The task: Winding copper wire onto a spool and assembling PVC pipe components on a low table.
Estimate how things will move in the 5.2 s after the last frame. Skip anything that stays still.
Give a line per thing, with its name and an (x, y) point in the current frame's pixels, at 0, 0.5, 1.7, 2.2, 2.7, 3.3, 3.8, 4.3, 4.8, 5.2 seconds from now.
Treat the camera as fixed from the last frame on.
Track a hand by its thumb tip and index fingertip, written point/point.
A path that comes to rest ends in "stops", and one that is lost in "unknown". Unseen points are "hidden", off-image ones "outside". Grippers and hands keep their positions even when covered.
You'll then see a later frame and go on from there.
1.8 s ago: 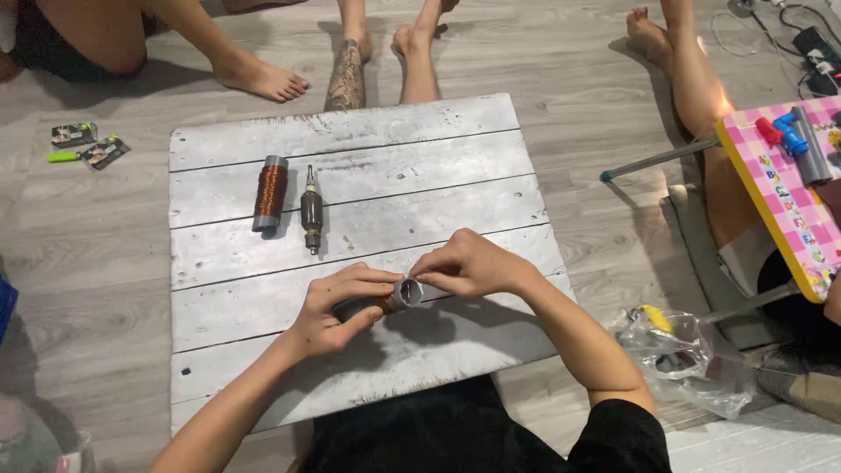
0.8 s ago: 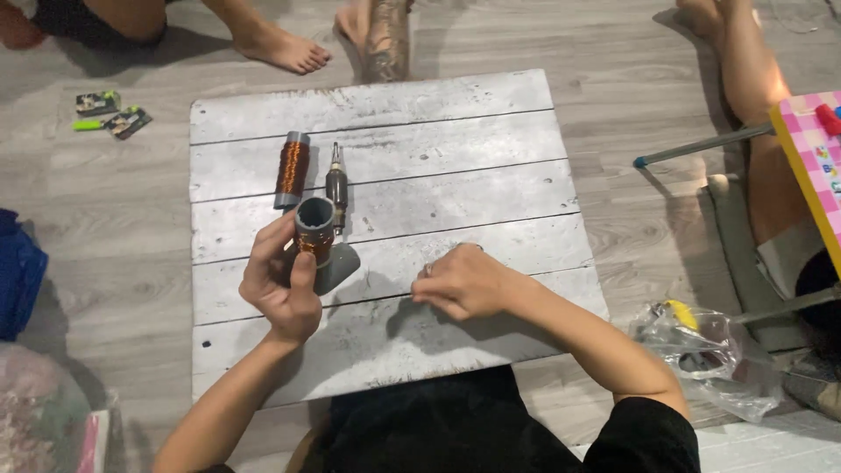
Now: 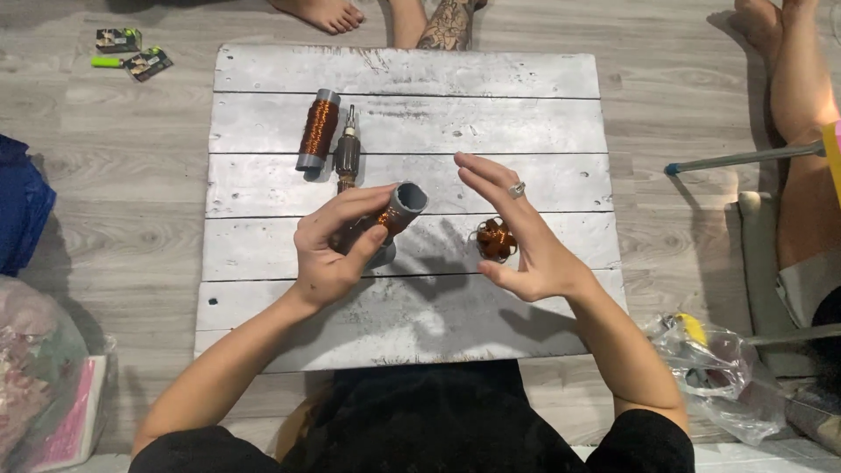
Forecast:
gray PVC pipe with a narrow copper wire winding: (392, 217) (397, 228) (433, 308) (412, 230) (421, 277) (402, 225) (410, 251) (396, 216) (413, 260) (407, 222)
left hand: (387, 225)/(390, 197) (392, 237)/(398, 208) (439, 310)/(454, 301) (420, 240)/(424, 217) (435, 288)/(442, 279) (397, 232)/(390, 198) (422, 258)/(423, 246) (398, 227)/(386, 202) (414, 277)/(425, 263) (408, 241)/(419, 216)
right hand: (475, 269)/(457, 170) (438, 252)/(426, 256) (448, 274)/(471, 274) (448, 268)/(433, 273) (454, 271)/(452, 276) (435, 254)/(423, 256) (457, 247)/(455, 254) (441, 249)/(418, 243) (443, 243)/(440, 246) (433, 269)/(428, 272)

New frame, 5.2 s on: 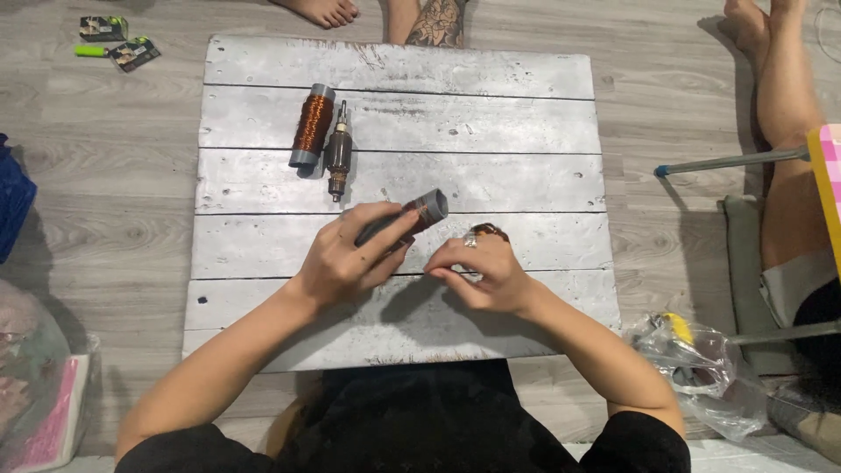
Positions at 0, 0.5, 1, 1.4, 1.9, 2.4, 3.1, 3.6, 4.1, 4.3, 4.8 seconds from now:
gray PVC pipe with a narrow copper wire winding: (405, 222) (409, 244) (411, 227) (421, 288) (416, 234) (435, 298) (433, 275) (425, 265) (422, 228) (422, 216) (423, 218)
left hand: (405, 242)/(417, 217) (417, 272)/(412, 227) (411, 244)/(427, 226) (422, 308)/(429, 277) (413, 251)/(424, 230) (431, 309)/(445, 299) (426, 289)/(442, 276) (429, 287)/(442, 262) (422, 249)/(433, 223) (426, 232)/(437, 212) (427, 237)/(435, 219)
right hand: (431, 270)/(426, 273) (443, 244)/(433, 231) (443, 258)/(443, 261) (445, 249)/(438, 263) (448, 273)/(437, 279) (450, 264)/(440, 273) (459, 253)/(449, 260) (462, 253)/(452, 257) (464, 250)/(458, 253) (458, 250)/(453, 252) (433, 274)/(449, 249)

